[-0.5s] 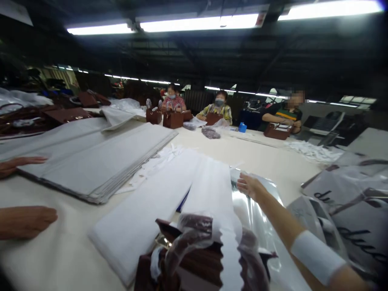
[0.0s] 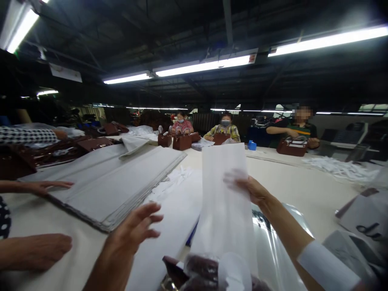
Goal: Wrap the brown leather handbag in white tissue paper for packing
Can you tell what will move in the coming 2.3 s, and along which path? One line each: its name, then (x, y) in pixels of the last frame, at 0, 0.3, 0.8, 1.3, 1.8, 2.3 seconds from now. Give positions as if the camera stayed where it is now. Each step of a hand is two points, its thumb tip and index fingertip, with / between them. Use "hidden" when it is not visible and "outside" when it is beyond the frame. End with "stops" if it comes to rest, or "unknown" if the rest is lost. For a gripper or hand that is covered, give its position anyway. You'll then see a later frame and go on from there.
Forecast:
brown leather handbag: (215, 280) (215, 280) (215, 280) (215, 280) outside outside
white wrapping sheet: (224, 202) (206, 193) (195, 195) (206, 194) (228, 245) hidden
left hand: (165, 202)/(166, 190) (205, 189)/(190, 167) (202, 199)/(196, 192) (209, 210)/(198, 192) outside unknown
right hand: (234, 181)/(231, 173) (213, 206)/(206, 199) (206, 222)/(207, 217) (219, 216)/(209, 205) (255, 251)/(242, 258) (238, 267)/(233, 270)

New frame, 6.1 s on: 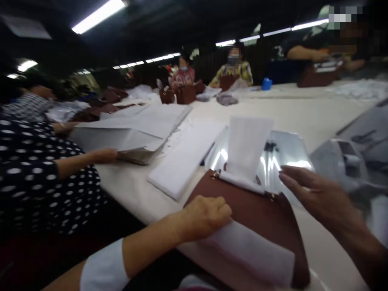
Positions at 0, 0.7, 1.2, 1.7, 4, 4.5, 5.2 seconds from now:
brown leather handbag: (249, 226) (251, 218) (245, 211) (249, 214) hidden hidden (229, 210)
white wrapping sheet: (247, 162) (254, 157) (260, 160) (248, 202) hidden hidden (229, 205)
left hand: (230, 223)/(223, 223) (242, 184)/(241, 174) (284, 137)/(272, 137) (262, 234)/(274, 240) unknown
right hand: (274, 236)/(275, 218) (259, 261)/(242, 244) (268, 255)/(245, 238) (261, 257)/(252, 258) (382, 171)/(381, 175) outside (375, 196)/(375, 202)

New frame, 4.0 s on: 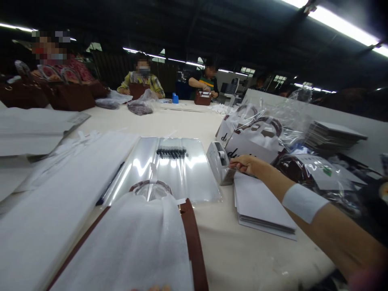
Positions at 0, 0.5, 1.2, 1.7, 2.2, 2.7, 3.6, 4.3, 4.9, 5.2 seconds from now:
brown leather handbag: hidden hidden outside (123, 280) (121, 283) (120, 282) (121, 277) (126, 274) (124, 278) (128, 273)
white wrapping sheet: hidden hidden (116, 281) (121, 272) (120, 273) (119, 273) (120, 265) (124, 265) (122, 269) (127, 264)
piece of clear tape: hidden hidden (228, 184) outside outside outside outside outside outside outside
right hand: (231, 159)/(231, 161) (238, 178)/(240, 181) (231, 177)/(232, 181) outside outside outside outside outside outside outside

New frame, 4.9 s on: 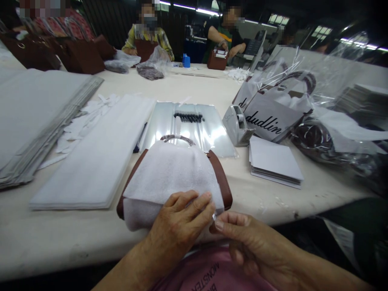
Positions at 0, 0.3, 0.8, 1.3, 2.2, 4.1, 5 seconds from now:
brown leather handbag: (174, 181) (175, 181) (175, 184) (173, 183) (175, 190) hidden (184, 182)
white wrapping sheet: (172, 176) (173, 177) (173, 180) (166, 176) (171, 175) hidden (183, 182)
piece of clear tape: hidden hidden hidden hidden hidden (246, 123) (244, 139)
left hand: (207, 219)/(216, 208) (206, 222)/(212, 215) (207, 217)/(213, 216) (204, 217)/(207, 214) (135, 205)/(134, 205) unknown
right hand: (214, 221)/(220, 231) (212, 216)/(214, 237) (223, 176)/(234, 187) (184, 207)/(176, 175) (153, 188)/(140, 180) (250, 120)/(251, 122) (248, 142)/(242, 144)

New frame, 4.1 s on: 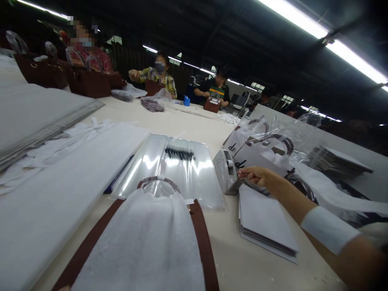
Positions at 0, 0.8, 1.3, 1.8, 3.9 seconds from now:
brown leather handbag: hidden (153, 271) outside (145, 289) (156, 280)
white wrapping sheet: hidden (152, 269) outside (146, 281) (150, 290)
piece of clear tape: (237, 173) (235, 203) outside outside hidden
right hand: (240, 171)/(241, 174) (239, 208)/(232, 207) outside outside (193, 206)/(188, 197)

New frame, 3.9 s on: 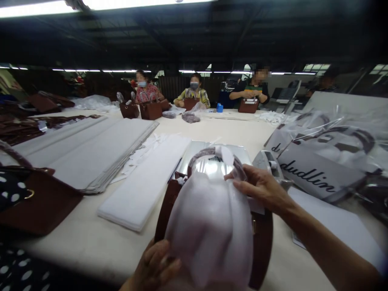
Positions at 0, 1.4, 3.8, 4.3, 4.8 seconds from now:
brown leather handbag: (212, 226) (219, 231) (220, 233) (216, 227) (211, 221)
white wrapping sheet: (209, 230) (224, 237) (229, 238) (232, 243) (235, 248)
left hand: (162, 260)/(173, 264) (225, 221)/(222, 225) (211, 217)/(217, 214) unknown
right hand: (234, 181)/(230, 178) (233, 211)/(226, 197) (241, 218)/(232, 207) unknown

